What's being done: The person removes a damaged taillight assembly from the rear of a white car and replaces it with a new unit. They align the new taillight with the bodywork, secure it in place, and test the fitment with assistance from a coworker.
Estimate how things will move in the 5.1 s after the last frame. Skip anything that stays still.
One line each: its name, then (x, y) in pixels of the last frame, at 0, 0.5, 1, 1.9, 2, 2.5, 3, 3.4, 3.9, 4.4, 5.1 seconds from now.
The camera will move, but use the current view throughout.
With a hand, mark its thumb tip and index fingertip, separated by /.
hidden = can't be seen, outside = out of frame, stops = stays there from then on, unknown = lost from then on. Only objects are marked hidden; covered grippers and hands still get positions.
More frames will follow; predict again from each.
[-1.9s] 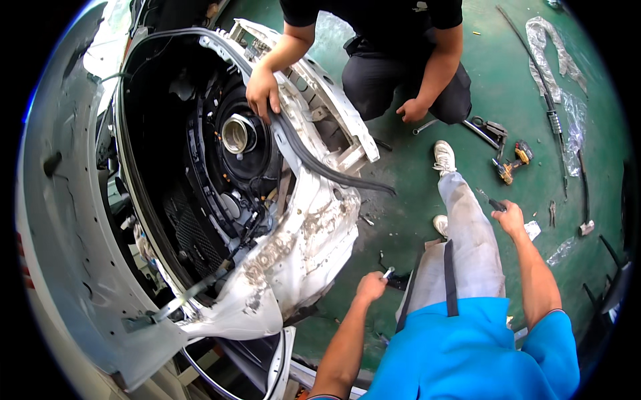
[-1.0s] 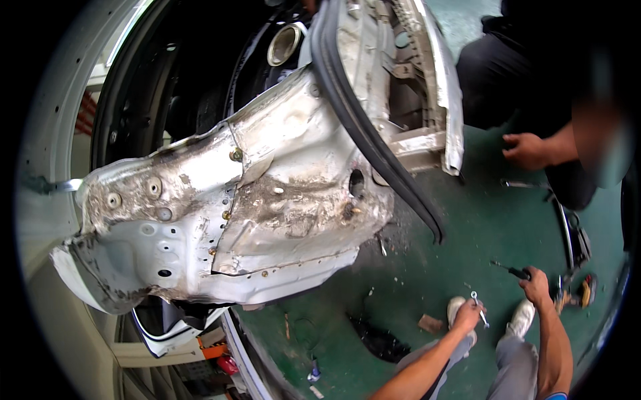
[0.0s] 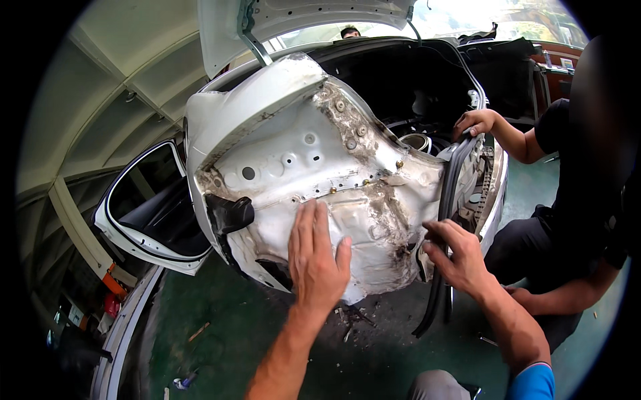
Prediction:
silver trunk lid with red taillight: (290, 18) (290, 18) (290, 18) (290, 18) (290, 18) (290, 18) (290, 18) (290, 18) (290, 18) outside (395, 58)
left hand: (344, 239)/(321, 203) (322, 211)/(295, 179) (336, 215)/(310, 181) (299, 46)/(284, 76) (297, 48)/(283, 77) (274, 47)/(275, 62) (291, 53)/(283, 76) (304, 58)/(289, 72) (324, 101)/(299, 86) (312, 111)/(297, 78) outside
right hand: (428, 247)/(428, 226) (378, 152)/(391, 119) (355, 160)/(378, 135) (357, 162)/(379, 139) (357, 161)/(379, 139) (358, 161)/(381, 136) (361, 157)/(382, 137) (379, 138)/(392, 146) outside outside (482, 101)/(498, 121)

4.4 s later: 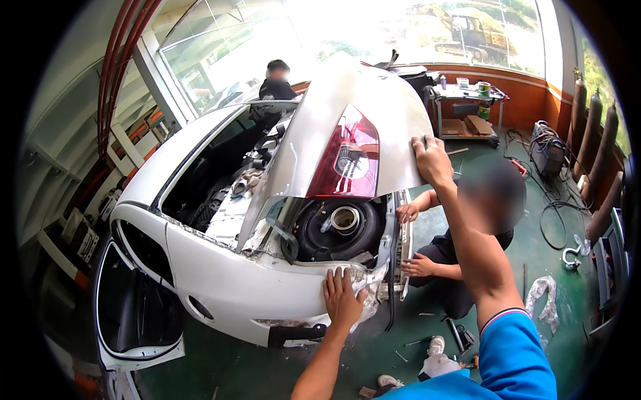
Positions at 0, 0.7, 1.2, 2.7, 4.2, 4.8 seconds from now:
silver trunk lid with red taillight: (346, 120) (352, 184) (351, 199) (343, 198) stops
left hand: (363, 290)/(346, 270) (375, 219)/(356, 187) (381, 245)/(370, 215) (352, 295)/(343, 267) (356, 276)/(338, 261) (343, 275)/(330, 262)
right hand: (416, 138)/(428, 138) (414, 234)/(419, 231) (417, 292)/(418, 294) (446, 352)/(451, 352) (401, 259)/(400, 267) (388, 329)/(389, 331)

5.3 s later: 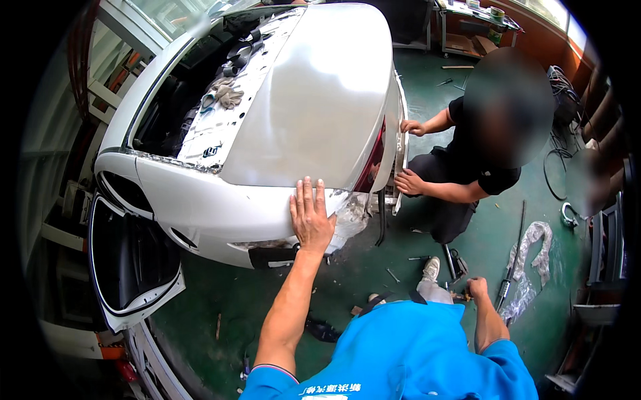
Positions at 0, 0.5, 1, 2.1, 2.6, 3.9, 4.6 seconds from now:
left hand: (331, 214)/(318, 182) (330, 212)/(316, 180) (327, 213)/(315, 181) (318, 220)/(304, 191) (317, 221)/(302, 195) (352, 225)/(331, 195) (362, 225)/(330, 197)
right hand: (466, 281)/(466, 284) (450, 293)/(454, 295) (440, 281)/(444, 280) (328, 225)/(329, 203) (325, 230)/(333, 199) (381, 258)/(384, 249) (444, 323)/(446, 324)

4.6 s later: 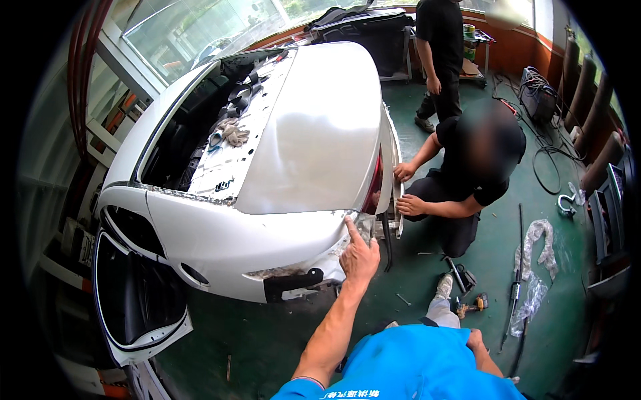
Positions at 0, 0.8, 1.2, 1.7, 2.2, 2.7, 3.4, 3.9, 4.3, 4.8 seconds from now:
left hand: (375, 241)/(342, 218) (379, 234)/(347, 212) (379, 232)/(347, 211) (378, 233)/(345, 212) (380, 236)/(359, 215) (336, 220)/(317, 205) (311, 218)/(305, 217) (313, 219)/(308, 217) (315, 225)/(312, 218) (324, 217)/(319, 213)
right hand: (464, 331)/(466, 332) (462, 322)/(464, 319) (465, 319)/(465, 316) (465, 321)/(466, 319) (465, 322)/(467, 319) (465, 321)/(465, 321) (346, 227)/(335, 219) (347, 225)/(336, 218) (345, 227)/(333, 217) (344, 218)/(333, 214)

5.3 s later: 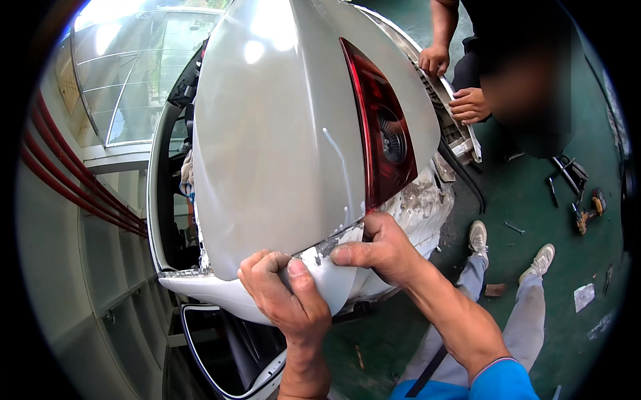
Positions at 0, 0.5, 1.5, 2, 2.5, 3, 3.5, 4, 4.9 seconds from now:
left hand: (297, 265)/(288, 261) (299, 261)/(291, 257) (297, 229)/(266, 217) (333, 263)/(286, 249) unknown
right hand: (334, 253)/(323, 234) (342, 248)/(330, 232) (614, 283)/(611, 288) (596, 266)/(594, 262) (594, 261)/(593, 259) (591, 268)/(590, 267) (603, 236)/(601, 235) (601, 171)/(597, 170) (591, 137)/(587, 138)

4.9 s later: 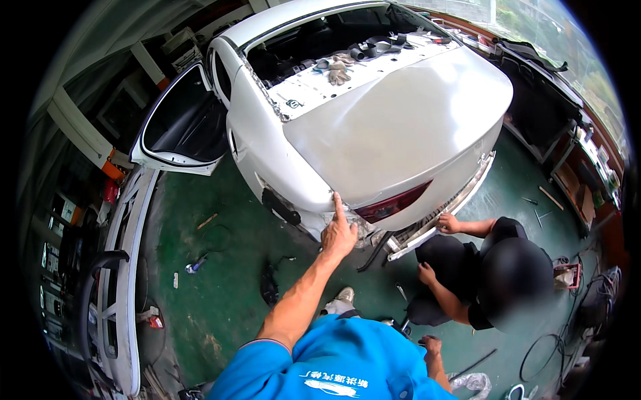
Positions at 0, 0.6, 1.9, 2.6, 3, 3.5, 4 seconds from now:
silver trunk lid with red taillight: (401, 130) (401, 130) (401, 130) (401, 130) (412, 116) (389, 63) (284, 6)
left hand: (355, 225)/(331, 194) (354, 235)/(334, 209) (297, 194)/(313, 191) (334, 206)/(350, 211) (385, 188)/(379, 194) (315, 57)/(325, 67) outside/(249, 5)
right hand: (423, 337)/(422, 335) (426, 335)/(425, 334) (429, 340)/(428, 339) (425, 338)/(425, 335) (428, 322)/(427, 321) (399, 361)/(398, 361) (403, 338)/(401, 340)

